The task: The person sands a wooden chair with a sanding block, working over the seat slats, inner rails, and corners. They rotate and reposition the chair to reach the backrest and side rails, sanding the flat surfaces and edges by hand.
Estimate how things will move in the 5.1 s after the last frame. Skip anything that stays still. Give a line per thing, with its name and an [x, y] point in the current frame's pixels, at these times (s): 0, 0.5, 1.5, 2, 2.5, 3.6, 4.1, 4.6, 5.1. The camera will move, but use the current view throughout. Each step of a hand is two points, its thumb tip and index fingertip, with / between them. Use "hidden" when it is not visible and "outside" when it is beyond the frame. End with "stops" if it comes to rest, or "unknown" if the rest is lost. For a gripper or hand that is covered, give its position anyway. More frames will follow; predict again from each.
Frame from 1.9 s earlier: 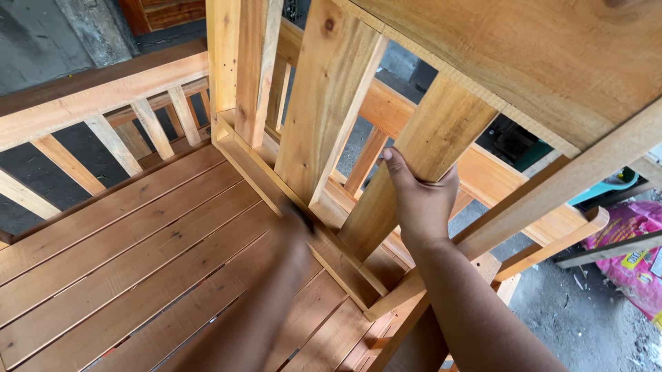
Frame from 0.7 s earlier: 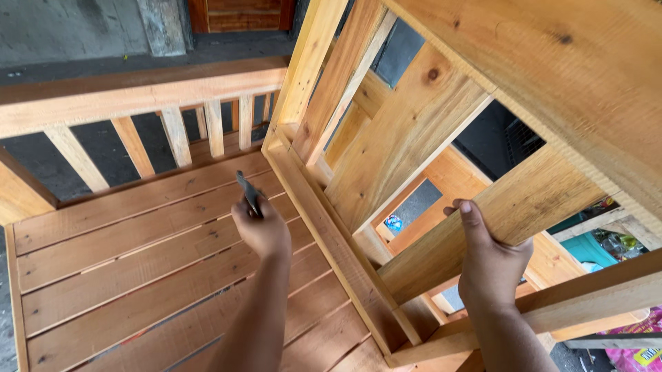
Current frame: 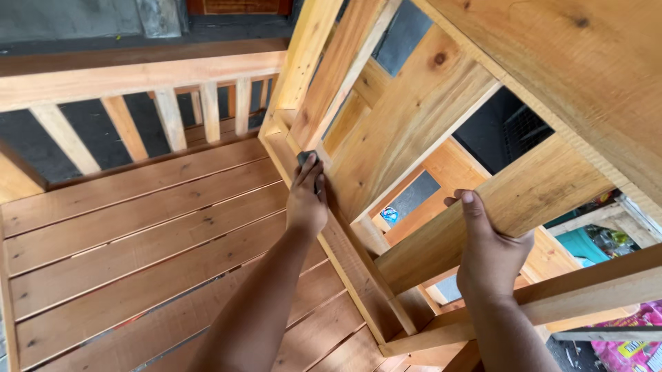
dark gray sanding block: [310, 168] [314, 180] [335, 225] [321, 205] [311, 191] [306, 74] [303, 56] [312, 64] [300, 109]
left hand: [323, 177]/[325, 162] [322, 184]/[321, 169] [341, 221]/[331, 195] [326, 196]/[315, 177] [321, 190]/[307, 170] [313, 59]/[314, 52] [315, 33]/[321, 45] [320, 34]/[331, 36] [314, 86]/[298, 58]
right hand: [465, 195]/[471, 194] [461, 195]/[465, 195] [456, 198]/[466, 196] [451, 200]/[458, 200] [443, 203]/[448, 201] [430, 204]/[440, 203] [430, 204]/[440, 205] [435, 203]/[441, 204] [440, 202]/[445, 201]

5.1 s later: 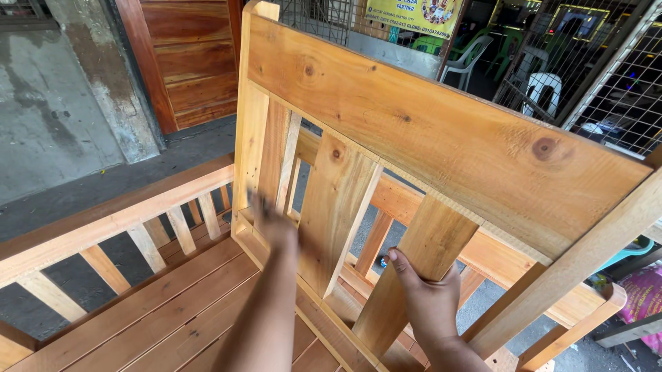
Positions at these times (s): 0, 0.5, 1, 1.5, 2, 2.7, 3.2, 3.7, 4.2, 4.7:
dark gray sanding block: [258, 205] [259, 214] [264, 242] [405, 150] [494, 237] [512, 326] [467, 286] [476, 281] [496, 289] [544, 264]
left hand: [263, 184]/[245, 165] [263, 202]/[252, 186] [277, 238]/[270, 216] [422, 198]/[415, 155] [490, 294]/[518, 255] [499, 300]/[487, 282] [360, 276]/[356, 267] [373, 286]/[366, 282] [361, 283]/[357, 282] [356, 281]/[347, 289]
right hand: [392, 254]/[399, 251] [391, 254]/[398, 250] [384, 254]/[393, 248] [407, 301]/[410, 285] [535, 243]/[519, 244] [529, 347]/[506, 272] [426, 303]/[473, 261] [453, 294]/[476, 241] [463, 272]/[511, 227] [513, 249]/[576, 202]

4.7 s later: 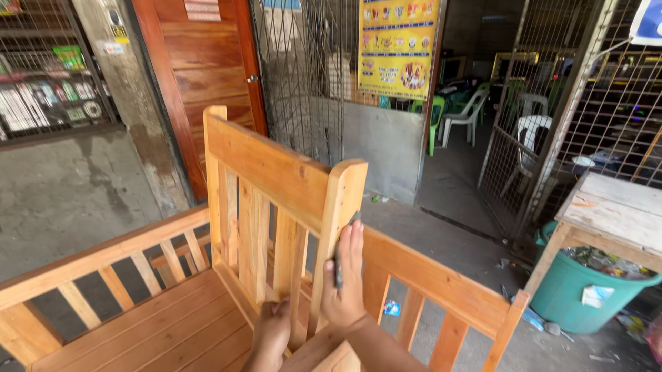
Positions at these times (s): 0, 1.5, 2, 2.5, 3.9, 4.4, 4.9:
dark gray sanding block: [343, 248] [323, 163] [328, 171] [321, 159] [331, 156] [315, 239] [289, 318]
left hand: [286, 293]/[286, 304] [320, 304]/[306, 312] [319, 305]/[303, 316] [320, 306]/[306, 314] [294, 326]/[276, 316] [193, 369]/[173, 329] outside/[140, 347]
right hand: [331, 242]/[349, 206] [327, 172]/[321, 154] [328, 175]/[323, 157] [321, 165]/[324, 164] [332, 177]/[326, 144] [322, 275]/[304, 233] [294, 344]/[276, 299]

